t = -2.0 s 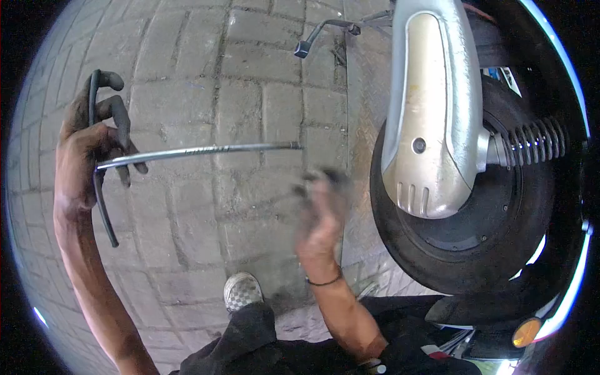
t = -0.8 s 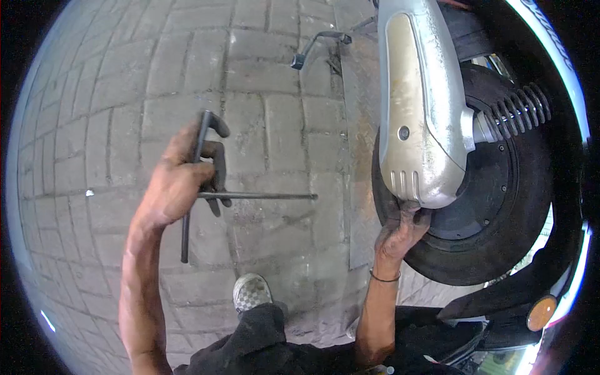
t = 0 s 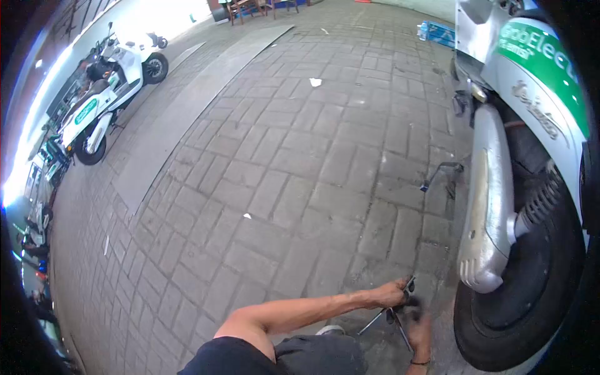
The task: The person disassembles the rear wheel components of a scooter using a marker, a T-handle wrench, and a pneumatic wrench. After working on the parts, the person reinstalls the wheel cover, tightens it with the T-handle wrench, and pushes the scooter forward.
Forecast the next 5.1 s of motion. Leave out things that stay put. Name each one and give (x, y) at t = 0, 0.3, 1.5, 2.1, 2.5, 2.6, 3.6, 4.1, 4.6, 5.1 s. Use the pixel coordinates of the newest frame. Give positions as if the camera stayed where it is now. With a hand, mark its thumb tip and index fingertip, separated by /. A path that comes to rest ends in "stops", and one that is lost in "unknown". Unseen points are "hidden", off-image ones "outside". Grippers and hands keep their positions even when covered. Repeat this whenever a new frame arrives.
metal T-handle wrench: (395, 319) (385, 334) outside stops
white marker with green tip: hidden hidden hidden (510, 364) (486, 371) outside (526, 315) (525, 311) stops
green marker cap: hidden hidden hidden (502, 374) outside outside (434, 361) (438, 366) (436, 363) (434, 364)
left hand: (404, 298)/(412, 287) (418, 312)/(419, 303) (423, 374)/(422, 362) outside outside outside (437, 364)/(426, 367) (443, 368)/(428, 374) (437, 368)/(424, 374) (437, 368)/(424, 372)
right hand: (410, 307)/(416, 301) (408, 355)/(409, 348) unknown

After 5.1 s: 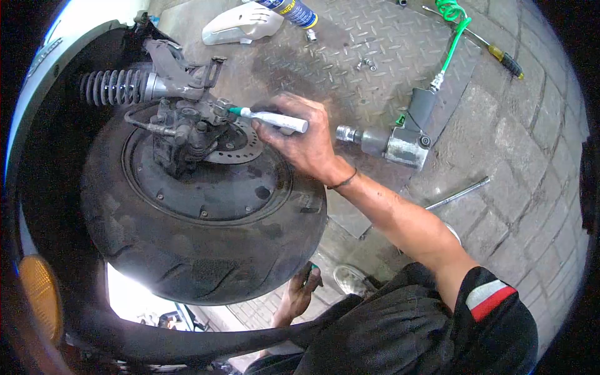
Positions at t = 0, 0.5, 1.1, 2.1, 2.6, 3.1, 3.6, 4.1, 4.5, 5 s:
white marker with green tip: (270, 118) (275, 94) (259, 66) (266, 72) (283, 65) (322, 188) (343, 264) (202, 294) (238, 260) (239, 231)
green marker cap: (313, 268) (314, 265) (313, 265) (313, 264) (313, 266) (266, 263) (223, 257) (186, 250) (179, 234) (187, 231)
left hand: (318, 270)/(317, 280) (318, 267)/(318, 277) (318, 268)/(317, 278) (319, 266)/(318, 277) (316, 268)/(318, 279) (312, 272)/(314, 255) (308, 271)/(310, 262) (197, 252)/(191, 239) (203, 233)/(179, 236) (209, 226)/(181, 232)
right hand: (258, 126)/(261, 111) (260, 100)/(265, 92) (248, 67)/(255, 73) (254, 76)/(262, 80) (268, 68)/(274, 71) (395, 162)/(394, 137) (389, 313)/(377, 296) (203, 303)/(204, 287) (240, 271)/(237, 253) (239, 239)/(239, 223)

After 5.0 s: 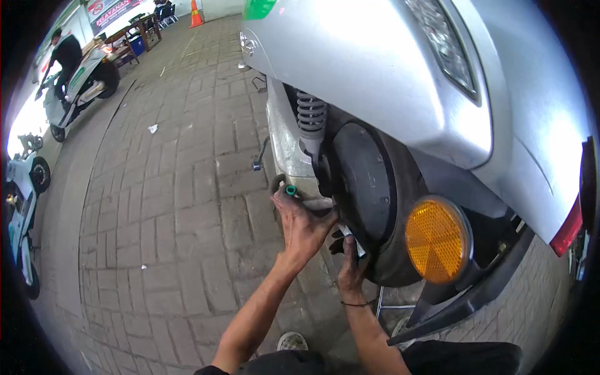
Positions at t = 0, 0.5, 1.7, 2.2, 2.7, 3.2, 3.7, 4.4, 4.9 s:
metal T-handle wrench: (398, 307) (398, 307) (398, 307) (398, 307) (398, 307) (398, 307) (398, 307) (408, 304) (317, 296)
white marker with green tip: (350, 238) (338, 219) (360, 228) (355, 274) (259, 309) (272, 286) (299, 305) (280, 303) (280, 303)
green marker cap: (291, 190) (291, 191) (285, 192) (279, 246) (299, 275) (303, 289) (318, 317) stops
left hand: (333, 212)/(290, 185) (332, 207)/(289, 183) (332, 213)/(288, 183) (282, 246)/(283, 244) (297, 280)/(296, 267) (307, 292)/(301, 281) (280, 198)/(310, 195) (275, 198)/(309, 190) (245, 263)/(255, 257)
right hand: (351, 243)/(347, 232) (348, 227)/(348, 218) (346, 231)/(344, 224) (349, 271)/(345, 276) (339, 289)/(345, 275) (324, 272)/(321, 285) (320, 299)/(333, 305) (372, 304)/(389, 296) (263, 301)/(272, 294)

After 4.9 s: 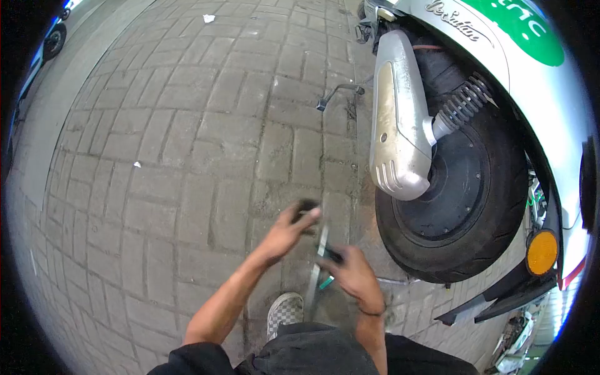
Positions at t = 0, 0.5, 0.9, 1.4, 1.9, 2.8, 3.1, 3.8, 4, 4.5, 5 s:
metal T-handle wrench: (349, 265) (300, 196) (300, 136) (308, 110) (316, 102) (311, 108) (316, 106) (318, 115) (314, 117) (308, 126) (350, 237)
left hand: (318, 211)/(317, 205) (250, 186)/(257, 185) (233, 138)/(240, 142) (244, 95)/(246, 101) (262, 78)/(257, 82) (259, 74)/(249, 86) (268, 44)/(267, 59) (249, 45)/(244, 66) (238, 60)/(234, 82) (202, 69)/(200, 98) (381, 146)/(367, 150)
right hand: (318, 260)/(323, 253) (301, 223)/(308, 216) (350, 140)/(346, 134) (356, 124)/(354, 121) (363, 122)/(358, 118) (233, 114)/(230, 107) (239, 88)/(233, 93) (211, 121)/(221, 108) (223, 110)/(224, 107) (227, 137)/(220, 127) (340, 292)/(340, 288)

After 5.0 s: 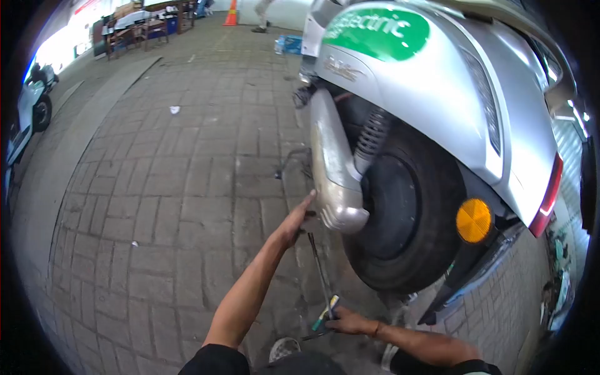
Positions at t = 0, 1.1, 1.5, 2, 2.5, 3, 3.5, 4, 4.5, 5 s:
metal T-handle wrench: (322, 277) (444, 287) stops
white marker with green tip: (328, 309) (327, 309) (396, 305) (476, 268) hidden hidden hidden hidden hidden hidden
green marker cap: (318, 324) hidden hidden (432, 281) hidden hidden hidden hidden hidden hidden
small metal bolt: hidden (408, 245) (408, 245) (408, 245) (408, 245) (408, 245) (408, 245) (409, 245) (416, 230) (423, 208)
left hand: (315, 195)/(313, 202) (323, 321)/(316, 307) (392, 314)/(387, 308) (432, 290)/(426, 286) (440, 291)/(435, 289) (419, 287)/(413, 282) (428, 295)/(423, 293) (449, 299)/(441, 297) (458, 197)/(455, 187) (446, 186)/(446, 170)
right hand: (325, 324)/(326, 322) (469, 286)/(463, 285) (443, 274)/(439, 269) (464, 278)/(461, 272) (532, 332)/(531, 327) (514, 308)/(509, 307) (428, 241)/(424, 235) (417, 245)/(418, 242) (427, 228)/(423, 223) (432, 211)/(431, 203)

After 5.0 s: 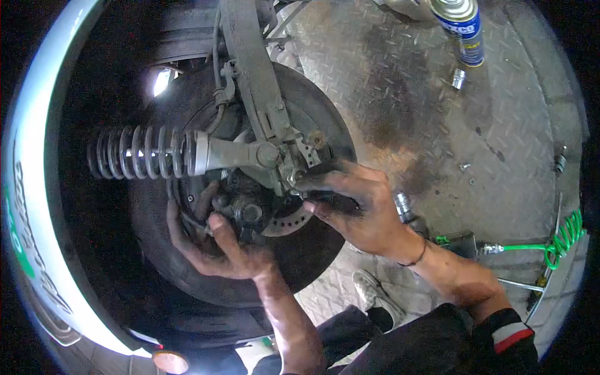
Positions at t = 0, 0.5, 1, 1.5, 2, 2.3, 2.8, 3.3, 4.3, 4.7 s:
left hand: (214, 214)/(171, 201) (218, 207)/(170, 196) (213, 213)/(169, 207) (241, 212)/(197, 206) (229, 218)/(186, 208) (208, 203)/(168, 191) stops
right hand: (315, 206)/(312, 183) (304, 198)/(279, 179) (277, 192)/(261, 178) (262, 192)/(253, 175) (245, 199)/(241, 183) (256, 189)/(250, 179) (258, 189)/(247, 179) (252, 194)/(246, 182) (251, 187)/(243, 176) (265, 188)/(239, 177)

